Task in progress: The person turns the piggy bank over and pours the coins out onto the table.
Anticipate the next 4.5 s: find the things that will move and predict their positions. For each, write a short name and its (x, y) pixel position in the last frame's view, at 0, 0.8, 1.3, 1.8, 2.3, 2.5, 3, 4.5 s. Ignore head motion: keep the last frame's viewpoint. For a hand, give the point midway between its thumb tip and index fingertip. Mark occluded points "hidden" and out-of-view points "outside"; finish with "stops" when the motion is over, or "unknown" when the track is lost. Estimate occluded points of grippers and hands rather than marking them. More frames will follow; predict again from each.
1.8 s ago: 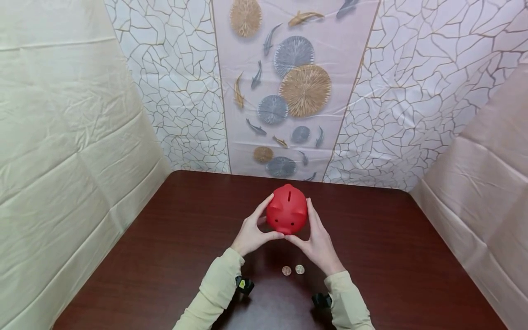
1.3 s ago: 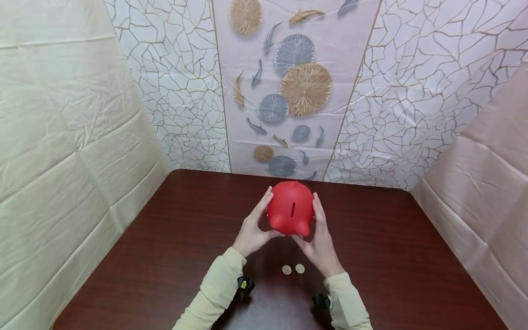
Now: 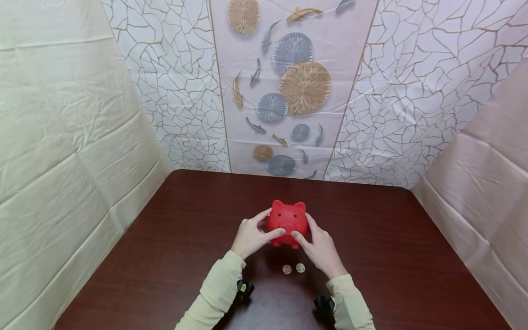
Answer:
red piggy bank: (287, 224) (290, 218) (290, 211) (287, 213) (287, 216) (287, 221) (283, 234) (283, 221)
right hand: (302, 221) (305, 215) (302, 220) (304, 221) (301, 225) (300, 225) (298, 232) (296, 225)

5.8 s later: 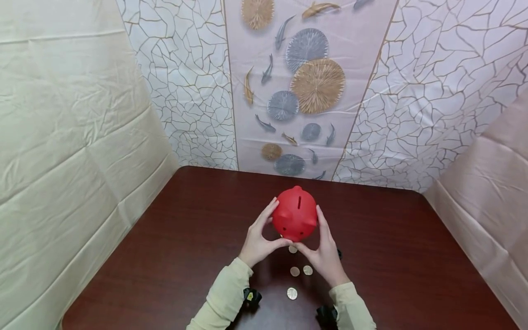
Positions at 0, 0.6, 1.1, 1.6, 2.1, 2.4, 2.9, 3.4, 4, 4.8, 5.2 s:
red piggy bank: (295, 214) (292, 233) (295, 225) (298, 215) (297, 214) (296, 218) (295, 221) (293, 238) (296, 222) (297, 215) (296, 225)

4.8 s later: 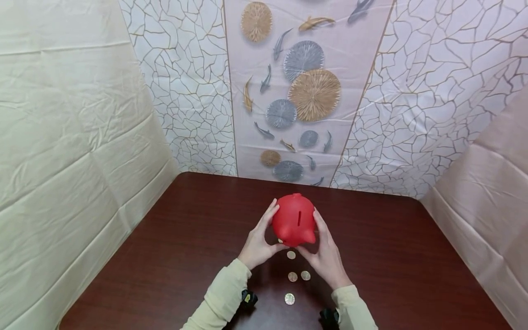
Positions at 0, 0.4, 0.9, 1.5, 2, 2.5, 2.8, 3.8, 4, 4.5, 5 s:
red piggy bank: (295, 219) (293, 229) (291, 233) (289, 221) (289, 206) (293, 219) (293, 229) (293, 201) (295, 202) (293, 217) (291, 232)
left hand: (289, 225) (289, 225) (287, 227) (285, 229) (284, 213) (289, 215) (290, 219) (288, 210) (288, 209) (290, 213) (289, 219)
right hand: (309, 230) (308, 231) (306, 230) (305, 228) (305, 212) (307, 216) (308, 223) (312, 208) (310, 208) (308, 216) (309, 229)

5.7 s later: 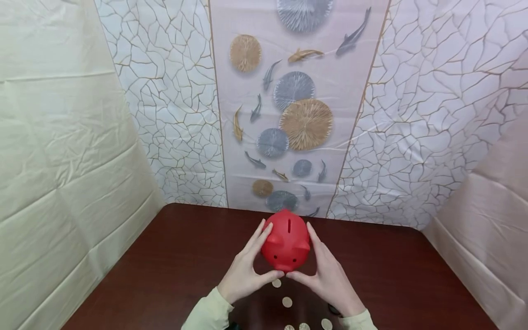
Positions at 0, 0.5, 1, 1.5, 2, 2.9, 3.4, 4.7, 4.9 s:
red piggy bank: (285, 241) (287, 242) (286, 248) (286, 262) (288, 240) (290, 241) (287, 250) (284, 243) (285, 243)
right hand: (303, 248) (308, 246) (303, 251) (305, 264) (304, 247) stops

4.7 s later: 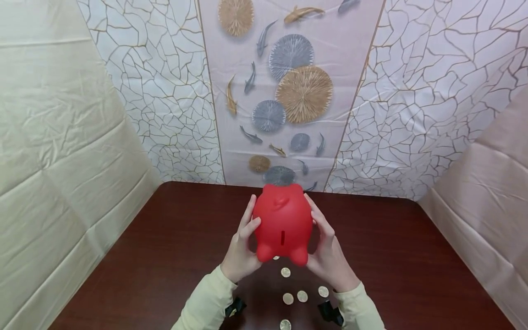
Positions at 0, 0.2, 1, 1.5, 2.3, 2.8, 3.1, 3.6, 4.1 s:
red piggy bank: (282, 223) (283, 223) (287, 233) (288, 227) (285, 222) (285, 223) (286, 223) (286, 244) (306, 218)
left hand: (276, 230) (276, 229) (281, 228) (282, 225) (274, 227) (281, 228) (282, 224) (283, 231) (305, 222)
right hand: (303, 228) (302, 229) (302, 231) (304, 226) (306, 224) (303, 230) (302, 227) (306, 243) (321, 224)

